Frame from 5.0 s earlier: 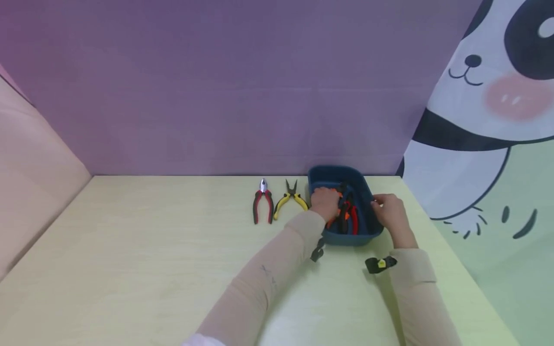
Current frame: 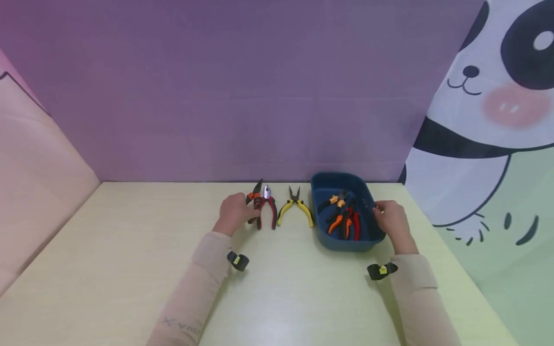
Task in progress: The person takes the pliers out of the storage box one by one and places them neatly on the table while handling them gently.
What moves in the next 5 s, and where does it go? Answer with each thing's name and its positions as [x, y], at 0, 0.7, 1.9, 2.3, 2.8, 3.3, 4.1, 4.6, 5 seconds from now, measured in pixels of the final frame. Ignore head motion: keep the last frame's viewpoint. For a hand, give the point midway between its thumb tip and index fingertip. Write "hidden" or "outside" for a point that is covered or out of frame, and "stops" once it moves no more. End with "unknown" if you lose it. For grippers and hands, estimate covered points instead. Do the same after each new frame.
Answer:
black and orange long-nose pliers: [254, 197] [243, 202] [243, 204] [244, 205] [245, 204] [245, 204] [246, 204] [243, 209] [243, 209]
left hand: [254, 211] [246, 214] [247, 217] [249, 218] [249, 219] [249, 220] [248, 217] [255, 210] [269, 207]

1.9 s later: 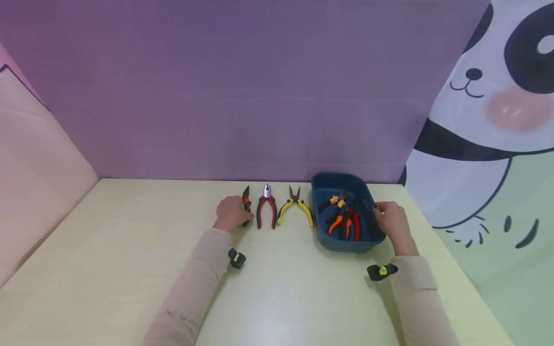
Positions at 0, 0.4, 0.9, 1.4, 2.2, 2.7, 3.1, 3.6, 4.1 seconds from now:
left hand: [248, 216] [249, 216] [249, 218] [249, 219] [248, 216] [255, 209] [269, 206] [288, 205] [312, 208]

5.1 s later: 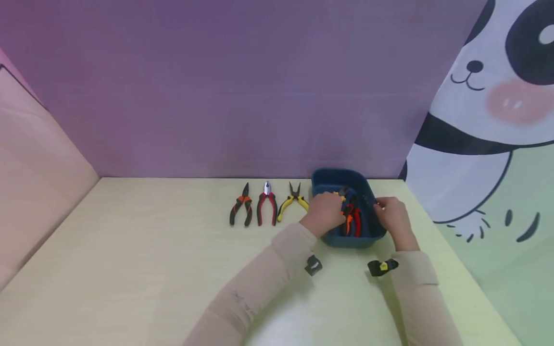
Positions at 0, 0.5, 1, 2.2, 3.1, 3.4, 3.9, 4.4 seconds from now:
left hand: [340, 216] [348, 220] [356, 223] [364, 221] [362, 217] stops

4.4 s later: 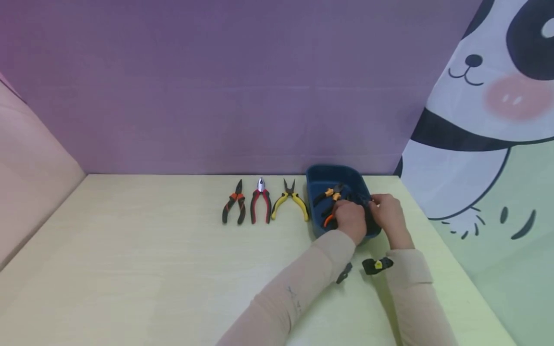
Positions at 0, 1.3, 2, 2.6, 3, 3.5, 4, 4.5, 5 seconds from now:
red and black combination pliers: hidden [349, 203] [353, 198] [353, 196] [352, 196] [347, 197] [338, 197] [321, 196] [298, 194]
left hand: [356, 215] [357, 216] [359, 215] [358, 214] [356, 217] [347, 217] [338, 218] [319, 216] [297, 209]

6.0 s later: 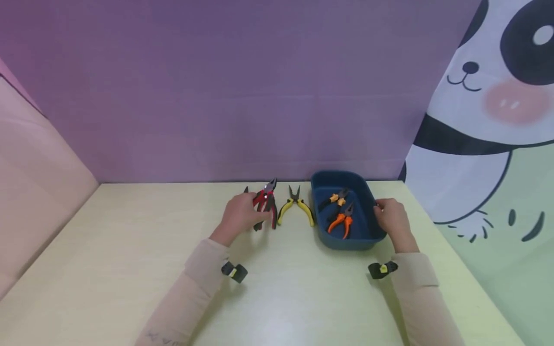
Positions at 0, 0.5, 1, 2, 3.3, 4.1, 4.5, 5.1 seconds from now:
red and black combination pliers: [263, 197] [249, 196] [232, 196] [220, 201] [218, 202] [219, 202] stops
left hand: [265, 213] [251, 212] [234, 211] [222, 214] [221, 217] [222, 220] [222, 217] [222, 212]

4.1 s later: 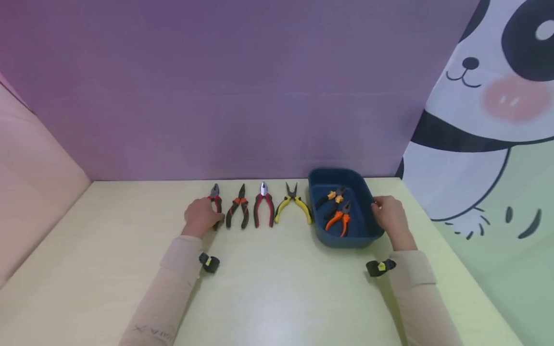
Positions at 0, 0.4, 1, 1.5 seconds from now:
left hand: [219, 219] [218, 215] [218, 211] [234, 205]

